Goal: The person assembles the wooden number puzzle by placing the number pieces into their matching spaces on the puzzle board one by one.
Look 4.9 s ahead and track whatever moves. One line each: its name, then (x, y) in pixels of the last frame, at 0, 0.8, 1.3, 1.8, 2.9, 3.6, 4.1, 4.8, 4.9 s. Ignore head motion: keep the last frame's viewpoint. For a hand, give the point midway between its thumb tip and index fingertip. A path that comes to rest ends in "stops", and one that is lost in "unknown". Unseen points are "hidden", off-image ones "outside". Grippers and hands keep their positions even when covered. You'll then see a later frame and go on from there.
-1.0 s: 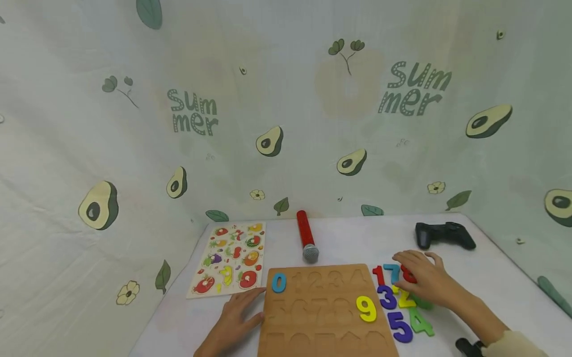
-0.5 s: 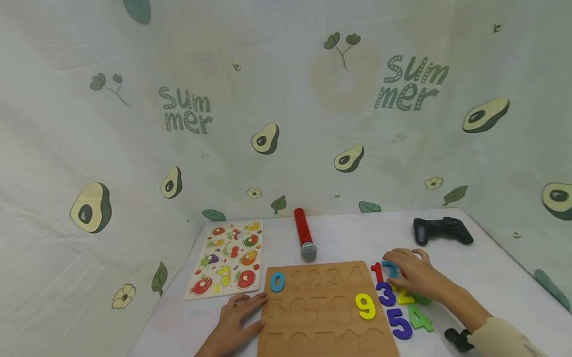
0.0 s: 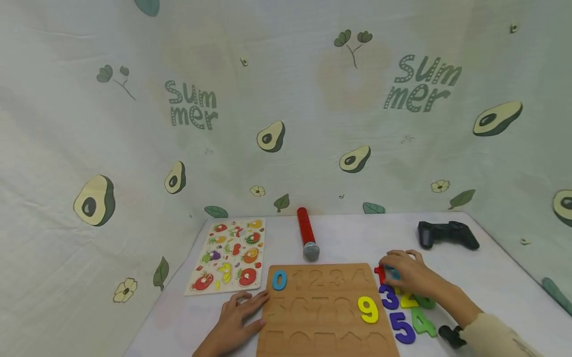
red number 1 piece: (381, 275) (380, 272) (379, 270) (378, 268) (349, 268) (330, 271) (319, 274) (307, 275) (307, 275)
right hand: (386, 279) (384, 278) (383, 277) (382, 276) (353, 274) (332, 278) (321, 280) (310, 281) (308, 281)

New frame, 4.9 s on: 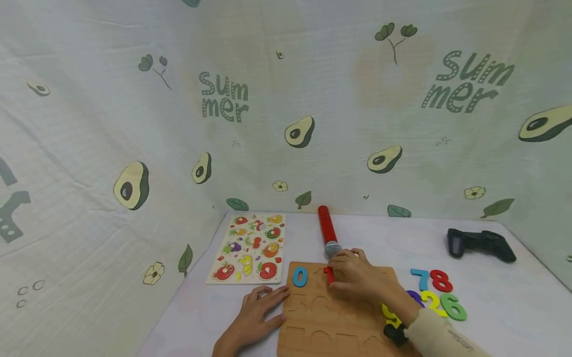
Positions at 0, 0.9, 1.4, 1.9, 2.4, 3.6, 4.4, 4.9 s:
right hand: (331, 281) (322, 282) (320, 284) (327, 282) (348, 287) (402, 301) (432, 313) (433, 313)

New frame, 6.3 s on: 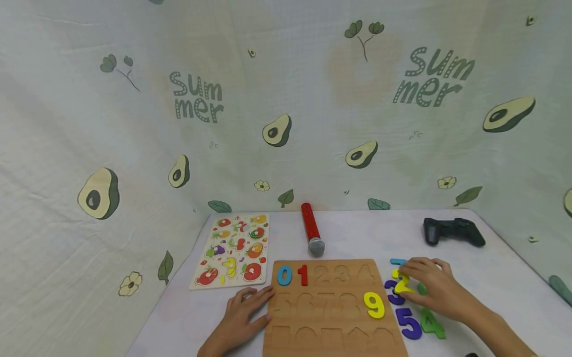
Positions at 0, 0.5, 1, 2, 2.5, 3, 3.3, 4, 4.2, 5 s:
yellow number 2 piece: (401, 283) (393, 277) (384, 273) (367, 270) (358, 268) (350, 266) (344, 265) (330, 267) (328, 268) (322, 269)
right hand: (403, 290) (395, 285) (385, 281) (368, 277) (360, 274) (352, 273) (344, 273) (331, 274) (328, 276) (321, 278)

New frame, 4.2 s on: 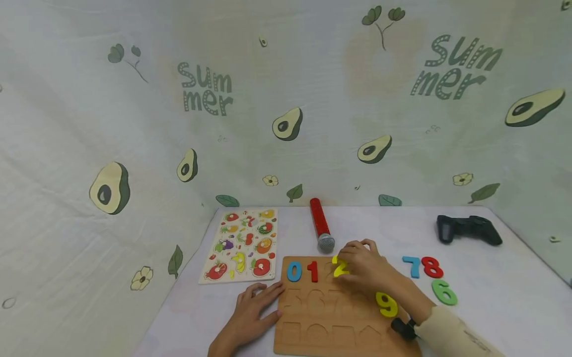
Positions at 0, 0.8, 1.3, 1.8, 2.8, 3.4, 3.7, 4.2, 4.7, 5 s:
right hand: (340, 275) (333, 276) (332, 278) (332, 281) (339, 279) (373, 282) (387, 287) (403, 297) (407, 301) (408, 301)

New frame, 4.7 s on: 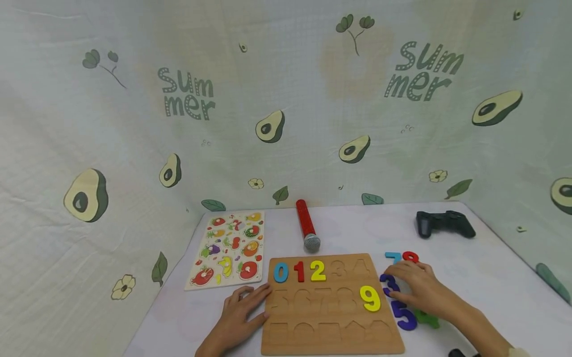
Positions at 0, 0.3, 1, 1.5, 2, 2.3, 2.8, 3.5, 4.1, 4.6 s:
purple number 3 piece: (390, 285) (390, 285) (391, 278) (388, 272) (379, 267) (374, 266) (366, 264) (353, 264) (346, 266) (342, 267)
right hand: (389, 293) (390, 293) (392, 289) (390, 279) (382, 274) (378, 274) (368, 271) (355, 272) (348, 274) (344, 275)

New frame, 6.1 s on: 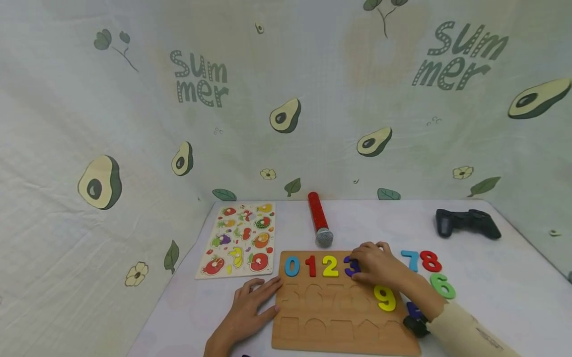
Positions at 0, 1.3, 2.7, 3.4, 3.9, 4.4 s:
green number 4 piece: (446, 321) (446, 321) (447, 317) (447, 318) (439, 308) (424, 295)
right hand: (353, 273) (402, 292) (436, 323) (449, 331) (442, 319) (426, 304)

